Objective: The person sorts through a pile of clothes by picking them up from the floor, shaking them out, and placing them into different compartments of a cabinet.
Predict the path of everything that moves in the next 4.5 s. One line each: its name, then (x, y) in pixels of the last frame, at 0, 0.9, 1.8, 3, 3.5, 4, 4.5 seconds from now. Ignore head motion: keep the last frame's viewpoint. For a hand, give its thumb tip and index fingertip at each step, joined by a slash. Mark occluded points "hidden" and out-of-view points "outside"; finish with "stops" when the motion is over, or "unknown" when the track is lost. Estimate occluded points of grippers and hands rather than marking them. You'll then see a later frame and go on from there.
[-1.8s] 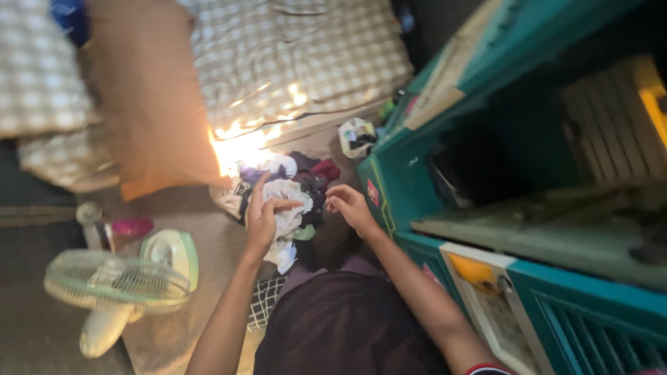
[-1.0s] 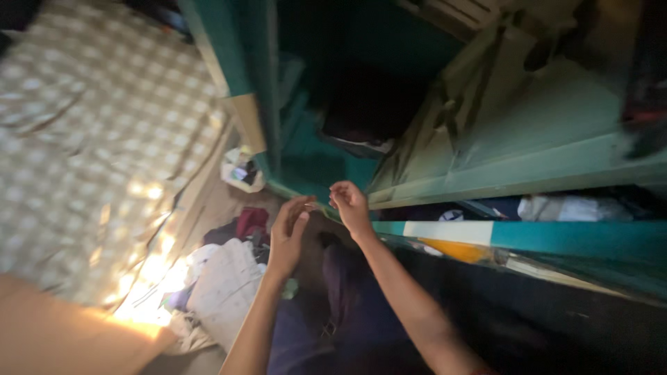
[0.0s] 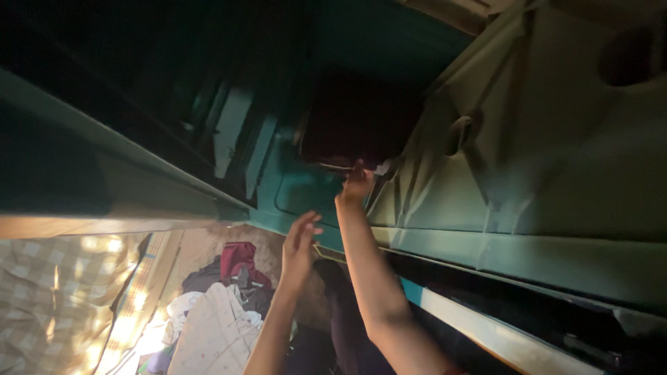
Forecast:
black shorts: (356, 121) (325, 233) outside outside outside outside outside
left hand: (311, 228)/(315, 215) (318, 298)/(290, 267) outside outside outside outside outside
right hand: (358, 160)/(356, 171) (355, 274)/(360, 259) outside outside outside outside outside

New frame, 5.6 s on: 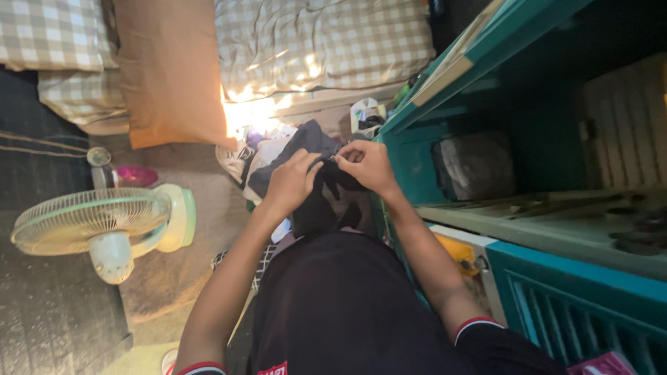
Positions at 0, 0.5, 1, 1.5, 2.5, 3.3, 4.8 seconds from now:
black shorts: (318, 179) (328, 180) (343, 170) (335, 172) (321, 174) (318, 166) (322, 186)
left hand: (320, 165)/(320, 157) (331, 165)/(330, 157) (335, 173)/(329, 153) (333, 163)/(324, 144) (325, 159)/(319, 153) (317, 146)/(313, 140) (326, 165)/(322, 165)
right hand: (337, 158)/(339, 154) (350, 150)/(354, 148) (348, 151)/(350, 150) (347, 158)/(345, 158) (337, 168)/(338, 166) (331, 170)/(333, 173) (330, 179)/(336, 173)

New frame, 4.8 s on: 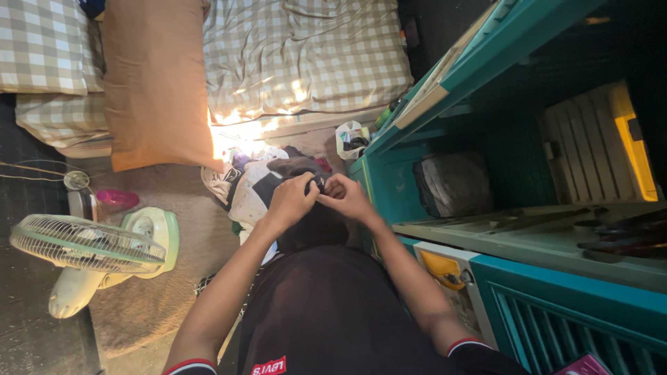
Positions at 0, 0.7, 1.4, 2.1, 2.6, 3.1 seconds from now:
black shorts: (312, 204) (311, 203) (313, 192) (296, 197) (275, 208) (269, 207)
left hand: (315, 184)/(312, 183) (311, 187)/(307, 180) (303, 174)/(301, 168) (287, 170)/(284, 163) (253, 209)/(251, 202) (242, 202)/(239, 194)
right hand: (320, 197)/(325, 192) (331, 190)/(332, 183) (327, 202)/(325, 191) (306, 197)/(313, 193) (289, 207)/(290, 200) (282, 192)/(279, 184)

